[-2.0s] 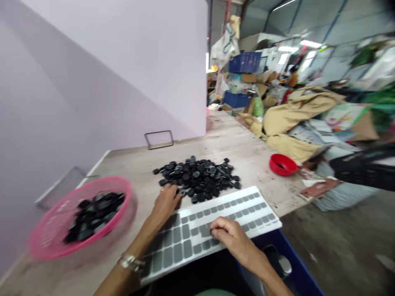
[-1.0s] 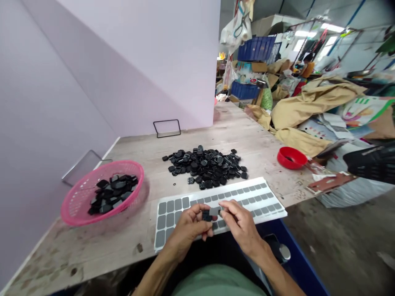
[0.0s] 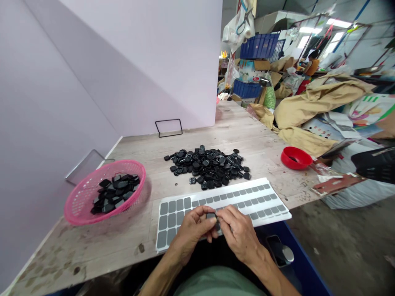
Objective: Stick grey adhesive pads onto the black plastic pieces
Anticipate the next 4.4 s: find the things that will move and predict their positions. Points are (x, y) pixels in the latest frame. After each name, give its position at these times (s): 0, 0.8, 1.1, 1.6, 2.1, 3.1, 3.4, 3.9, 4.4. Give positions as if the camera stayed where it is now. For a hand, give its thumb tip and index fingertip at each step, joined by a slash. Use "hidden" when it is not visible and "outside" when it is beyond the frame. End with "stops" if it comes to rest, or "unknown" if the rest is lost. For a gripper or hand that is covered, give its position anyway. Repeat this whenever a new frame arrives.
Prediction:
black plastic piece: hidden hidden hidden hidden hidden (203, 216) (208, 223) (212, 222) (211, 223)
grey adhesive pad: hidden hidden hidden (201, 208) (213, 215) (208, 240) (210, 243) (214, 220) (211, 221)
left hand: (217, 220)/(215, 214) (194, 234)/(202, 236) (192, 234)/(199, 238) (168, 221)/(173, 219) (187, 183)/(188, 179) (212, 225)/(209, 212) (213, 231)/(212, 215) (216, 233)/(212, 217) (217, 230)/(212, 216)
right hand: (222, 218)/(214, 220) (209, 209)/(207, 211) (204, 209)/(203, 210) (207, 205)/(210, 212) (222, 213)/(219, 218) (217, 236)/(206, 220) (222, 238)/(208, 225) (226, 221)/(218, 216) (225, 223)/(215, 220)

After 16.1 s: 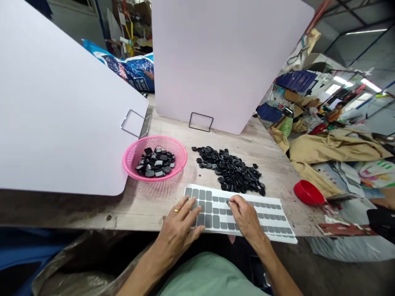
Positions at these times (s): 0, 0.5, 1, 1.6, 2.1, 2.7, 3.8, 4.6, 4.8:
white sheet of grey adhesive pads: (236, 215) (247, 207) (248, 206) (251, 204) stops
black plastic piece: hidden hidden hidden hidden (229, 197) (230, 204) (231, 209) (228, 208) (226, 208)
grey adhesive pad: hidden hidden (212, 192) (250, 207) (233, 210) (231, 222) (232, 208) (228, 208) (226, 207)
left hand: (200, 224)/(203, 208) (214, 214)/(213, 197) (212, 214)/(214, 197) (224, 178)/(226, 180) (228, 196)/(226, 198) (232, 208)/(227, 205) (238, 216)/(229, 204) (234, 206)/(229, 207) (231, 205)/(226, 207)
right hand: (234, 202)/(230, 205) (220, 191)/(218, 194) (220, 189)/(218, 192) (257, 209)/(250, 214) (244, 212)/(233, 201) (240, 222)/(229, 206) (243, 212)/(235, 207) (239, 214)/(230, 211) (236, 213)/(228, 213)

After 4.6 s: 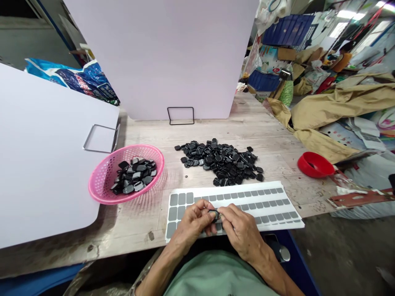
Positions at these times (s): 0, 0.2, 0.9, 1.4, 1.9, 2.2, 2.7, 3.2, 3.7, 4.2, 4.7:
black plastic piece: hidden hidden hidden hidden hidden hidden hidden (200, 187) (214, 210) (217, 218) (212, 215)
grey adhesive pad: hidden hidden hidden hidden hidden (216, 205) (218, 208) (219, 219) (212, 235) (219, 246) (221, 216)
left hand: (217, 211)/(214, 212) (214, 210)/(212, 212) (193, 214)/(194, 214) (203, 219)/(207, 220) (202, 234)/(210, 240) (172, 209)/(182, 205) (186, 165)/(188, 161) (203, 194)/(198, 187) (219, 222)/(209, 208) (220, 224)/(220, 208) (222, 225)/(218, 209)
right hand: (227, 217)/(217, 215) (224, 216)/(215, 217) (228, 212)/(223, 213) (220, 215)/(217, 218) (216, 214)/(214, 217) (220, 204)/(222, 210) (226, 208)/(224, 214) (228, 214)/(218, 203) (224, 230)/(210, 211) (230, 238)/(216, 218) (234, 218)/(225, 209)

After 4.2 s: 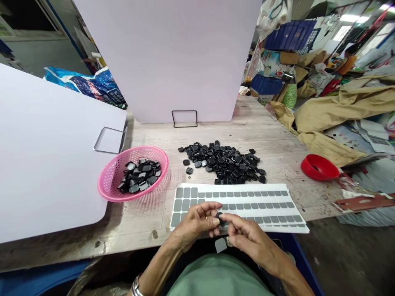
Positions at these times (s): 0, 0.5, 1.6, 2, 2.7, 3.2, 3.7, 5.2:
black plastic piece: (189, 171) (189, 171) (189, 171) (189, 171) (189, 171) (189, 171) (189, 171) (206, 203)
grey adhesive pad: (221, 244) (223, 216) (218, 217) (217, 219) hidden hidden hidden hidden
left hand: (222, 222)/(223, 207) (225, 223)/(221, 208) (225, 229)/(224, 214) (225, 230)/(224, 215) (165, 182)/(164, 175) (204, 215)/(203, 198) (202, 217)/(199, 196) (211, 210)/(214, 199)
right hand: (232, 237)/(218, 218) (236, 217)/(227, 209) (232, 219)/(223, 216) (231, 220)/(221, 218) (232, 203)/(225, 203) (219, 193)/(217, 195) (203, 190)/(201, 191) (217, 215)/(207, 201)

